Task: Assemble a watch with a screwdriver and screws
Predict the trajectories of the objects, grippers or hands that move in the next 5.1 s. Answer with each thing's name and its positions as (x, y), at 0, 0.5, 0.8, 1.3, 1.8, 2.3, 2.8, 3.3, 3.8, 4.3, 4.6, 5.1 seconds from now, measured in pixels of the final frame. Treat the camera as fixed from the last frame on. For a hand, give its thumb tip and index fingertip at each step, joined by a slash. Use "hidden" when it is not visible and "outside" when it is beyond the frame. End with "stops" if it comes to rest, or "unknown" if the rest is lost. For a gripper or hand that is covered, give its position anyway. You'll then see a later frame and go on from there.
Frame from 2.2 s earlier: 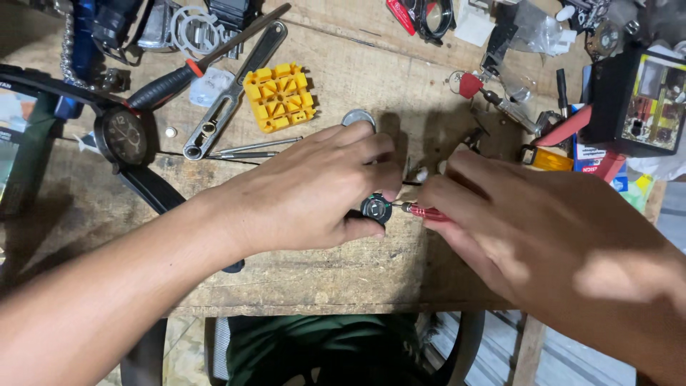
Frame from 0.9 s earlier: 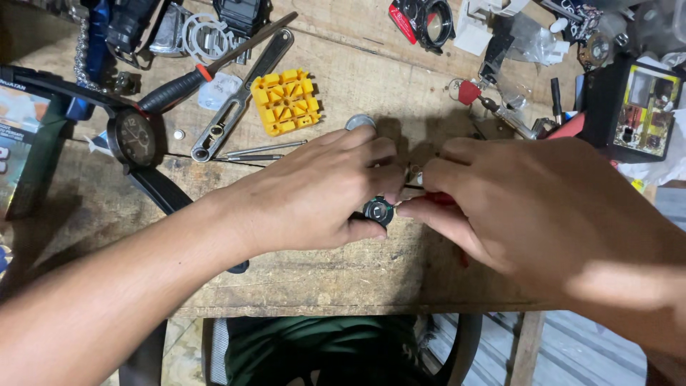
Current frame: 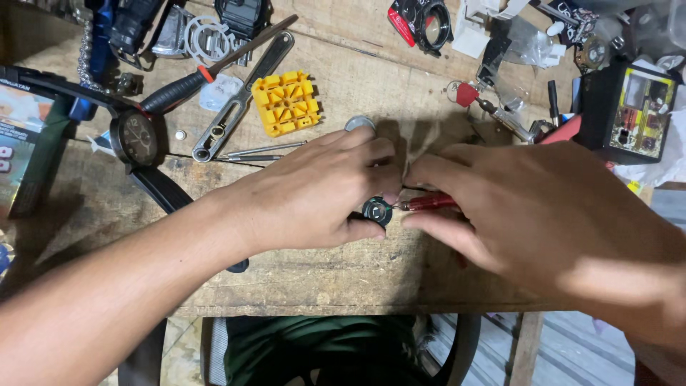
red precision screwdriver: (432, 202) (431, 199) (432, 200) (436, 200) (479, 189) (495, 150) (490, 148) (488, 149) (495, 161) (478, 194) (473, 203) (472, 202)
round watch movement with black dial: (376, 211) (376, 211) (377, 212) (378, 211) (380, 209) (381, 202) (385, 200) stops
left hand: (378, 244)/(400, 193) (380, 245)/(399, 197) (381, 245)/(401, 191) (379, 242)/(390, 194) (379, 240)/(395, 197) (387, 244)/(385, 188) (382, 231)/(386, 186) (387, 225)/(388, 183) stops
right hand: (414, 224)/(410, 183) (409, 216)/(424, 198) (415, 224)/(401, 172) (415, 218)/(414, 177) (457, 209)/(446, 188) (474, 154)/(483, 142) (468, 154)/(478, 139) (469, 156)/(478, 141) (475, 172)/(486, 154) (461, 201)/(461, 189) (455, 213)/(456, 199) (454, 213)/(456, 199)

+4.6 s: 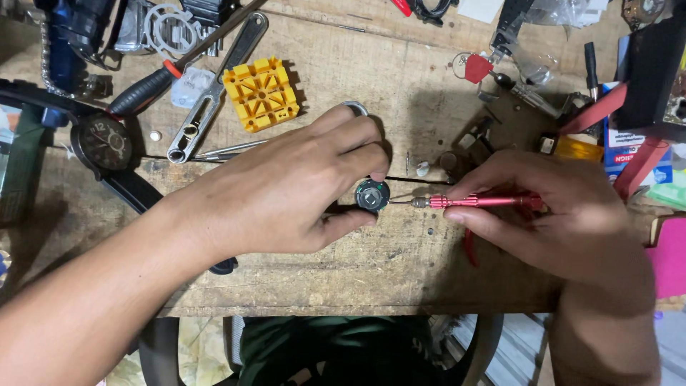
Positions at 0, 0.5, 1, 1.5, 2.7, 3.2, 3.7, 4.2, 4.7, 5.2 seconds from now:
red precision screwdriver: (474, 202) (473, 200) (472, 199) (471, 199) (439, 208) (424, 218) (429, 210) (430, 212) (430, 213) (412, 218)
right hand: (453, 213)/(455, 196) (451, 213)/(454, 197) (452, 211)/(453, 194) (449, 211)/(452, 196) (420, 227)/(436, 192) (421, 229)/(420, 219) (413, 236)/(410, 174) (409, 228)/(442, 208) (404, 229)/(451, 221) (412, 236)/(423, 228)

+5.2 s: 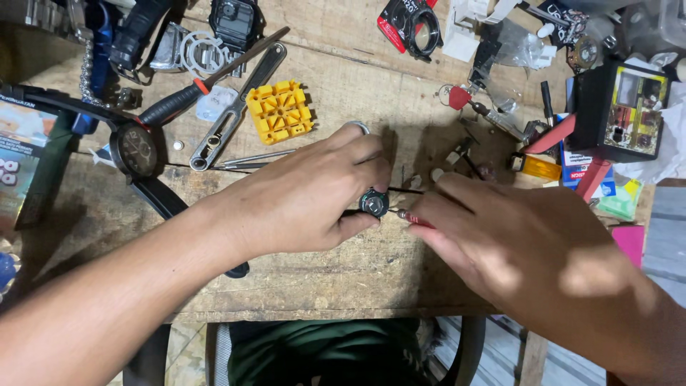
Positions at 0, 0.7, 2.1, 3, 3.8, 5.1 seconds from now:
red precision screwdriver: (418, 220) (431, 217) (442, 211) (510, 158) (569, 161) (520, 140)
round watch movement with black dial: (374, 204) (374, 203) (381, 201) (424, 149) (572, 120) (567, 115)
black round watch case with glass: (422, 33) (422, 33) (422, 33) (422, 33) (422, 33) (460, 50)
left hand: (375, 230)/(380, 190) (376, 232)/(379, 192) (384, 227)/(385, 193) (426, 176)/(437, 120) (566, 140)/(587, 70) (486, 88)/(495, 15)
right hand: (419, 236)/(427, 229) (410, 231)/(445, 219) (421, 223)/(443, 206) (492, 162)/(498, 145) (545, 155)/(595, 103) (540, 136)/(584, 95)

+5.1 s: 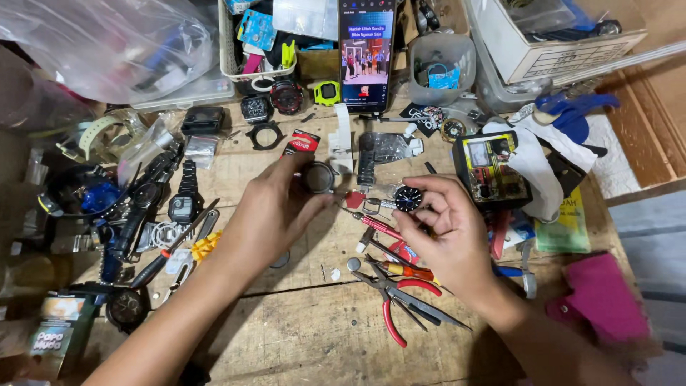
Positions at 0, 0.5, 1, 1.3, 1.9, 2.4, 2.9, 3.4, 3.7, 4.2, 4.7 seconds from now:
red precision screwdriver: (379, 225) (366, 222) (366, 225) (363, 233) (366, 226) (369, 228) (373, 242) (371, 246) (378, 252) hidden hidden
round watch movement with black dial: (407, 197) (386, 210) (371, 214) (341, 217) (341, 226) (346, 227) (372, 209) (371, 215) (371, 222) (358, 234) (354, 238)
black round watch case with glass: (317, 178) (338, 242) (334, 238) (326, 229) (329, 228) (332, 230) (337, 232) (336, 235) (326, 237) (321, 235) (317, 236)
left hand: (328, 202)/(314, 159) (344, 266)/(333, 225) (339, 261)/(328, 219) (330, 253)/(317, 212) (321, 246)/(322, 211) (320, 247)/(324, 210) (323, 250)/(328, 213) (325, 252)/(330, 214) (328, 251)/(333, 211) (334, 258)/(333, 213) (332, 255)/(331, 221)
right hand: (397, 217)/(409, 181) (409, 215)/(392, 197) (386, 231)/(383, 214) (342, 234)/(350, 219) (341, 243)/(351, 216) (349, 249)/(357, 217) (390, 216)/(372, 194) (389, 220)/(370, 198) (381, 233)/(373, 204) (365, 249)/(360, 218) (365, 254)/(364, 226)

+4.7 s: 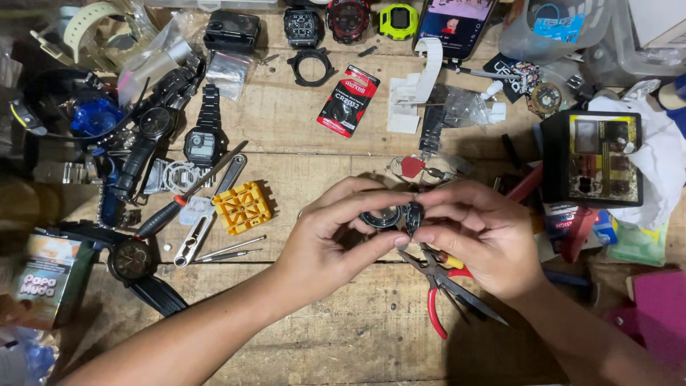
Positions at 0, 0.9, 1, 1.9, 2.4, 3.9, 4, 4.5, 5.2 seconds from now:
red precision screwdriver: hidden (454, 220) (456, 220) (456, 223) (454, 226) (452, 230) (452, 230) (457, 223) (459, 235)
round watch movement with black dial: (414, 217) (419, 203) (421, 202) (410, 207) (405, 211) (451, 204) (451, 205) (424, 218) (438, 217)
black round watch case with glass: (381, 212) (397, 203) (398, 202) (398, 207) (399, 209) (406, 215) stops
left hand: (402, 242)/(408, 200) (391, 233)/(396, 175) (390, 234)/(396, 174) (391, 237)/(399, 179) (393, 239)/(401, 183) (399, 253)/(403, 189) (399, 253)/(403, 189) (398, 249)/(403, 190) (397, 252)/(414, 191)
right hand: (424, 237)/(430, 204) (415, 224)/(430, 191) (417, 224)/(432, 188) (407, 230)/(422, 195) (403, 233)/(418, 203) (473, 220)/(463, 184) (472, 223)/(463, 187) (428, 239)/(440, 211) (436, 239)/(461, 209)

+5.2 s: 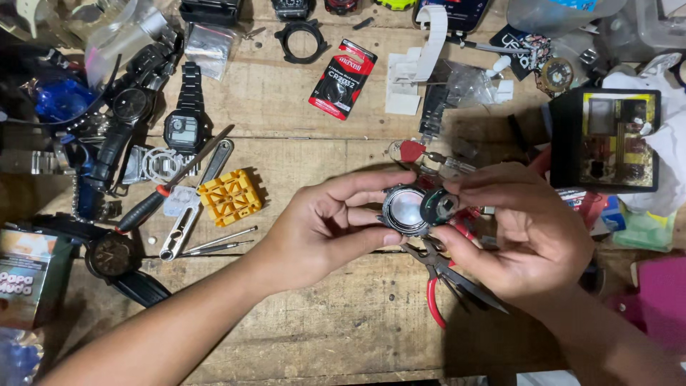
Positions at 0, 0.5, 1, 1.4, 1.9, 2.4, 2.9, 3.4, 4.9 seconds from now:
red precision screwdriver: (461, 225) (453, 223) (451, 221) (451, 213) (451, 215) (455, 215) (451, 214) (462, 213) (452, 192)
round watch movement with black dial: (438, 206) (410, 212) (407, 211) (409, 211) (412, 210) (414, 213) (426, 221) (435, 223) (486, 209)
right hand: (435, 228)/(463, 197) (408, 231)/(426, 206) (409, 233)/(422, 211) (410, 233)/(430, 209) (415, 235)/(435, 208) (418, 235)/(442, 211) (423, 241)/(458, 225) (435, 247)/(467, 227) (514, 224)/(493, 177)

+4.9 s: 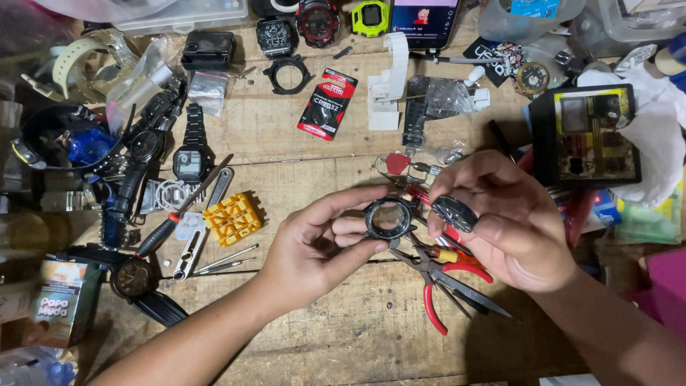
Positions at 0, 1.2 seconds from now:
red precision screwdriver: (422, 199) (427, 230)
round watch movement with black dial: (454, 213) (390, 224)
right hand: (480, 225)/(459, 183) (389, 250)/(409, 220)

